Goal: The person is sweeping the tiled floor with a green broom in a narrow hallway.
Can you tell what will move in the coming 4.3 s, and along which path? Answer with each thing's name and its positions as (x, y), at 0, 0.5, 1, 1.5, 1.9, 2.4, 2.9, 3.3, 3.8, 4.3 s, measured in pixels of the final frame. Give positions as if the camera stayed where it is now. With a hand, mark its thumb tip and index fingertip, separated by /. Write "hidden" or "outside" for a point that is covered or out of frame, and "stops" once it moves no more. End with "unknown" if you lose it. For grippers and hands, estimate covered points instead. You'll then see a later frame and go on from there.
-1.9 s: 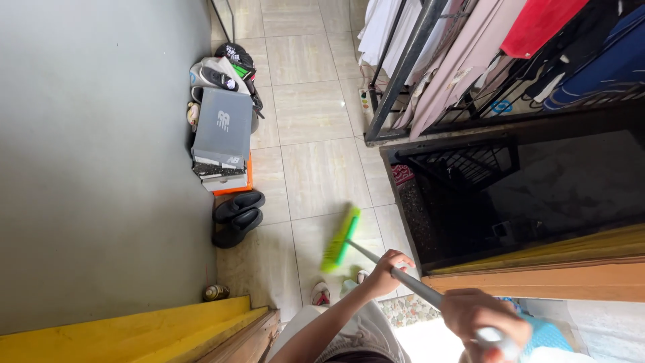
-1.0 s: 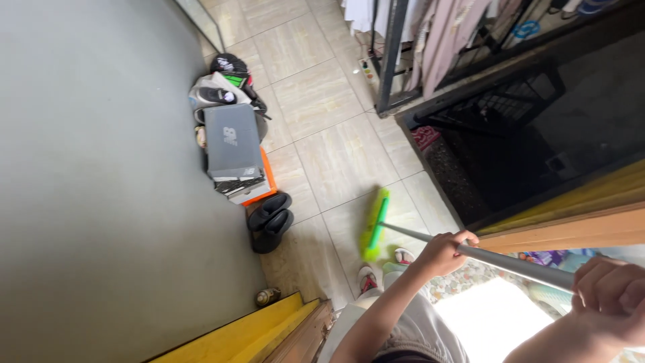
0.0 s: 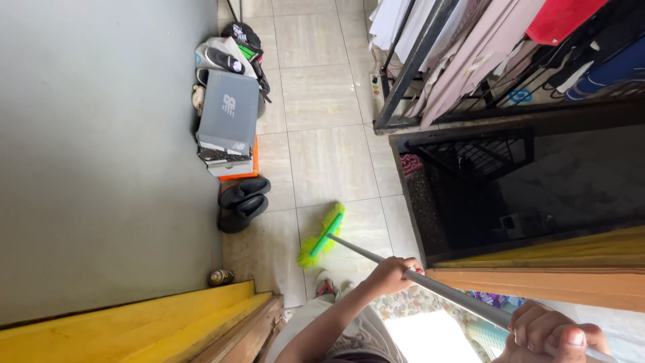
green broom with gray handle: (373, 257) (370, 261) (376, 261) (345, 280) (329, 272) (349, 266) (390, 244) (413, 242) (348, 249) (337, 251)
left hand: (418, 279)/(419, 275) (412, 278)/(407, 277) (421, 282)/(421, 279) (396, 292)/(394, 292) (369, 283)/(368, 278) (387, 287)/(396, 278) (399, 244)/(406, 243) (447, 270)/(451, 266) (391, 265)/(392, 267) (382, 262)/(385, 260)
right hand: (575, 326)/(551, 355) (542, 332)/(526, 349) (591, 325)/(567, 355) (568, 303)/(551, 318) (525, 298)/(502, 299) (508, 344)/(517, 348) (380, 308)/(386, 306) (495, 339)/(499, 346) (574, 314)/(512, 310) (553, 305)/(495, 303)

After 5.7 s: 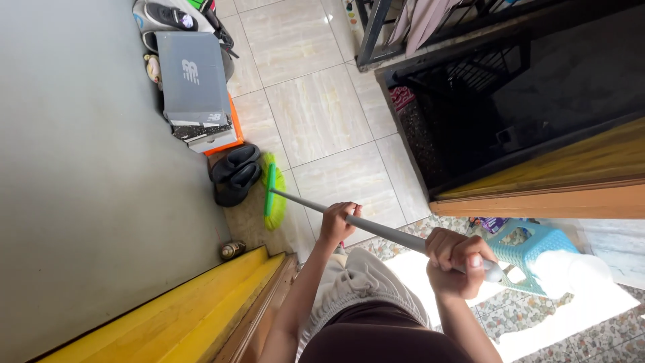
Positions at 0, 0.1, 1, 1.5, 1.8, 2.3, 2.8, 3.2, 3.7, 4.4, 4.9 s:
green broom with gray handle: (321, 209) (319, 205) (334, 221) (314, 231) (322, 223) (344, 216) (372, 212) (395, 202) (419, 191) (430, 192) (475, 185)
left hand: (360, 206)/(355, 210) (361, 205)/(355, 210) (379, 219)/(370, 222) (345, 214)/(337, 225) (359, 213)/(349, 224) (386, 211)/(378, 215) (412, 215)/(405, 218) (430, 211)/(430, 209) (439, 185)/(430, 192) (446, 188)/(438, 195) (485, 196)/(489, 191)
right hand: (476, 257)/(459, 264) (470, 249)/(461, 263) (494, 256)/(486, 273) (417, 272)/(419, 279) (447, 261)/(446, 273) (502, 221)/(497, 242) (549, 228)/(538, 244) (569, 221)/(561, 239) (596, 185)/(580, 204) (594, 186)/(585, 206) outside

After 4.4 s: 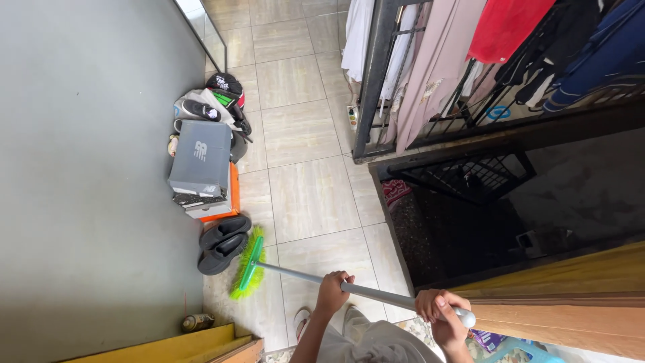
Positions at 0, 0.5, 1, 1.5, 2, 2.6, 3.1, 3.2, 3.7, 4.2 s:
green broom with gray handle: (316, 279) (359, 278) (416, 257) (368, 268) (323, 283) (354, 278) (379, 263) (383, 263) (357, 281) (322, 303)
left hand: (355, 277)/(347, 284) (398, 292)/(403, 287) (438, 273)/(427, 283) (415, 281)/(400, 292) (359, 285)/(353, 287) (386, 286)/(393, 282) (399, 276)/(385, 280) (406, 272)/(392, 278) (404, 290)/(389, 300) (359, 308)/(355, 308)
right hand: (441, 297)/(439, 318) (583, 335)/(521, 347) (429, 351)/(452, 361) (588, 319)/(543, 344) (485, 287)/(461, 306) (524, 308)/(510, 334) outside (406, 357)/(414, 357) (564, 317)/(539, 344) (499, 309)/(487, 330)

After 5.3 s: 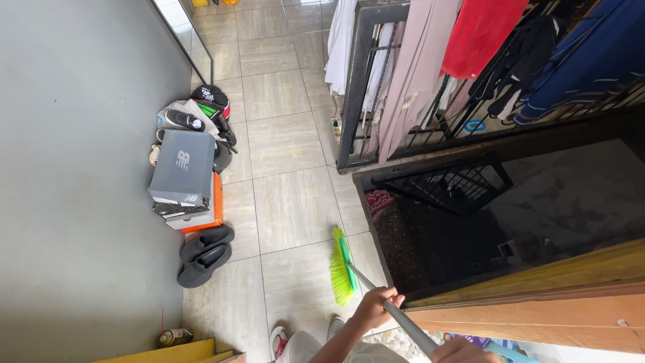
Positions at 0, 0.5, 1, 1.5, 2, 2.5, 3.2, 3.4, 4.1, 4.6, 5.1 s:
green broom with gray handle: (371, 286) (359, 273) (304, 294) (270, 316) (296, 319) (320, 316) (293, 337) (312, 336) (383, 307) (329, 314) (272, 308)
left hand: (404, 298)/(393, 306) (403, 288)/(389, 297) (361, 305)/(351, 314) (325, 317)/(315, 323) (347, 320)/(336, 326) (369, 331)/(357, 336) (344, 340)/(333, 346) (353, 347)/(353, 352) (420, 341)/(401, 344) (373, 331)/(369, 338) (313, 317)/(310, 310)

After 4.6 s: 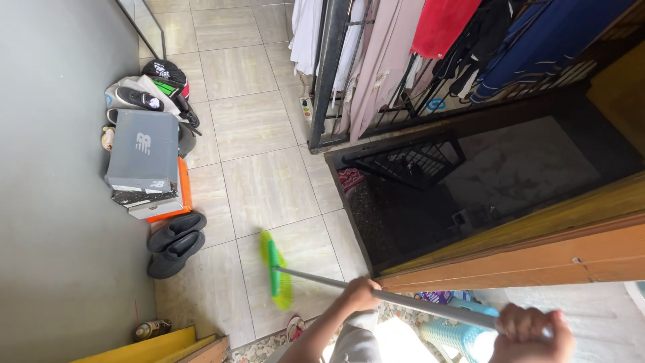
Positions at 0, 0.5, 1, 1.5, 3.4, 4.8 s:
green broom with gray handle: (339, 284) (279, 285) (330, 291) (353, 267) (366, 267) (333, 293)
left hand: (376, 297)/(373, 304) (316, 292)/(311, 286) (380, 309)/(380, 308) (391, 281)/(384, 282) (411, 279)/(401, 287) (375, 298)/(381, 294)
right hand: (557, 311)/(536, 340) (436, 283)/(427, 299) outside (412, 342)/(412, 339) unknown

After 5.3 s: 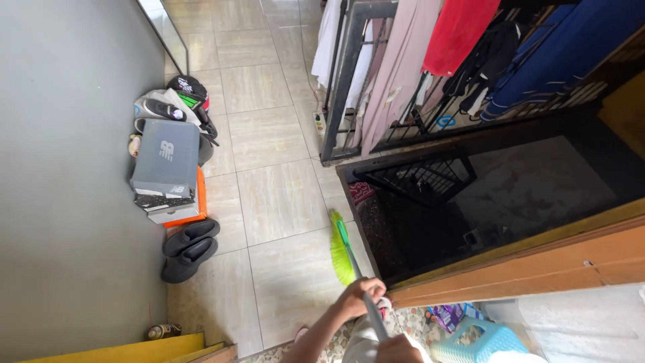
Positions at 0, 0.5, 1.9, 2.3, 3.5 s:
green broom with gray handle: (359, 276) (327, 313) (397, 281) (348, 310) (382, 289)
left hand: (385, 289)/(385, 289) (376, 318)/(374, 319) (430, 302)/(434, 300) (389, 316)/(395, 315) (419, 316)/(427, 314)

